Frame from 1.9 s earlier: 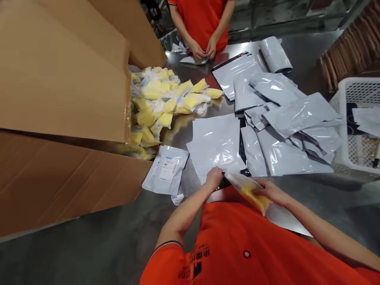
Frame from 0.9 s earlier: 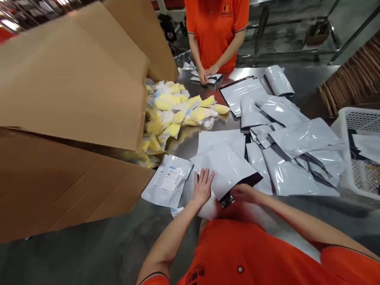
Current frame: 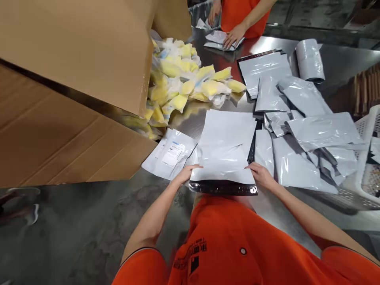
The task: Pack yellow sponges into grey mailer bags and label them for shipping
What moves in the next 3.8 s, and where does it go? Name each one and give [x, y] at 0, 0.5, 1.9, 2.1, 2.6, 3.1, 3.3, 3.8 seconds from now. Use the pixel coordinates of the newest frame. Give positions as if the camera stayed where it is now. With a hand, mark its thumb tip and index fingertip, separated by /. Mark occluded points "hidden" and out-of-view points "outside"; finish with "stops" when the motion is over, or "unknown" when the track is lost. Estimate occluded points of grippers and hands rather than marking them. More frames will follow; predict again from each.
grey mailer bag: [223, 166] [223, 167] [222, 176] [221, 175] [220, 176] [220, 176] [222, 176] [225, 172]
right hand: [248, 171]/[246, 174] [244, 177]/[253, 184] [205, 163]/[205, 160] [203, 161]/[206, 161] [201, 165]/[203, 165] [201, 163]/[204, 165] [203, 157]/[206, 160] [213, 136]/[212, 139]

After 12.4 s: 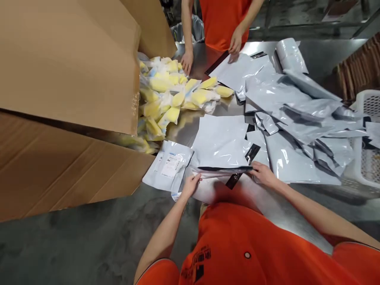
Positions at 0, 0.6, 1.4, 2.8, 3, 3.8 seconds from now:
grey mailer bag: [222, 161] [219, 173] [217, 176] [218, 175] [221, 175] [225, 177]
left hand: [200, 174]/[200, 181] [201, 173]/[199, 173] [219, 180]/[217, 170] [227, 177]/[218, 164] [228, 178]/[219, 163] [218, 176]/[214, 163]
right hand: [247, 171]/[248, 175] [243, 183]/[250, 191] [206, 162]/[207, 161] [219, 135]/[218, 140] [296, 94]/[286, 88] [240, 165]/[243, 168]

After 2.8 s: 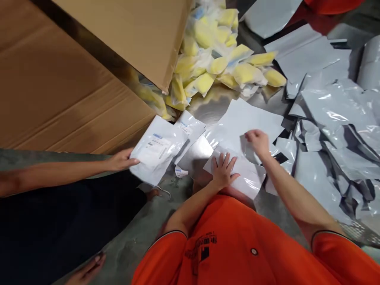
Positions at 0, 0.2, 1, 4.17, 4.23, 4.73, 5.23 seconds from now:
grey mailer bag: [237, 172] [239, 172] [240, 172] [379, 181] stops
yellow sponge in clear wrapper: hidden hidden hidden [247, 72] [247, 73] [248, 136] [282, 181]
grey mailer bag: hidden hidden hidden [248, 146] [248, 146] [248, 146] [233, 154]
left hand: [239, 175]/[235, 158] [240, 176]/[236, 157] [233, 171]/[233, 157] [244, 74]/[240, 84] [245, 73]/[241, 83] [247, 148]/[244, 146] [251, 178]/[249, 174]
right hand: [253, 130]/[247, 134] outside [262, 170]/[262, 173] [292, 166]/[290, 157] [284, 167]/[282, 159] [267, 144]/[256, 142] [286, 172]/[277, 171]

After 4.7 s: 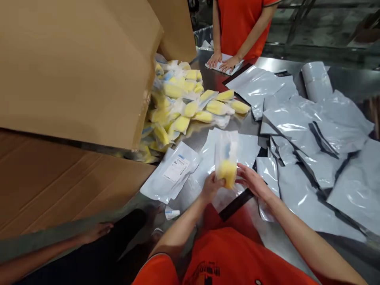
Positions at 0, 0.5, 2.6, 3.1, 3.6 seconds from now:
yellow sponge in clear wrapper: [226, 165] [270, 207] hidden hidden hidden
grey mailer bag: [215, 180] [222, 185] [231, 197] [224, 146] [225, 199]
left hand: [227, 178]/[226, 175] [242, 207]/[241, 203] [211, 213]/[215, 203] [182, 142]/[186, 145] unknown
right hand: [243, 172]/[236, 169] [270, 196]/[262, 196] [261, 197]/[255, 191] [268, 148]/[266, 146] [253, 210]/[257, 214]

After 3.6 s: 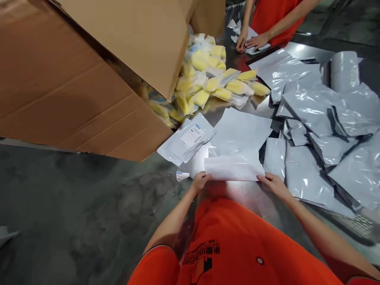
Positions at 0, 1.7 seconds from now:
right hand: [258, 176]/[261, 182] [217, 154]/[218, 155]

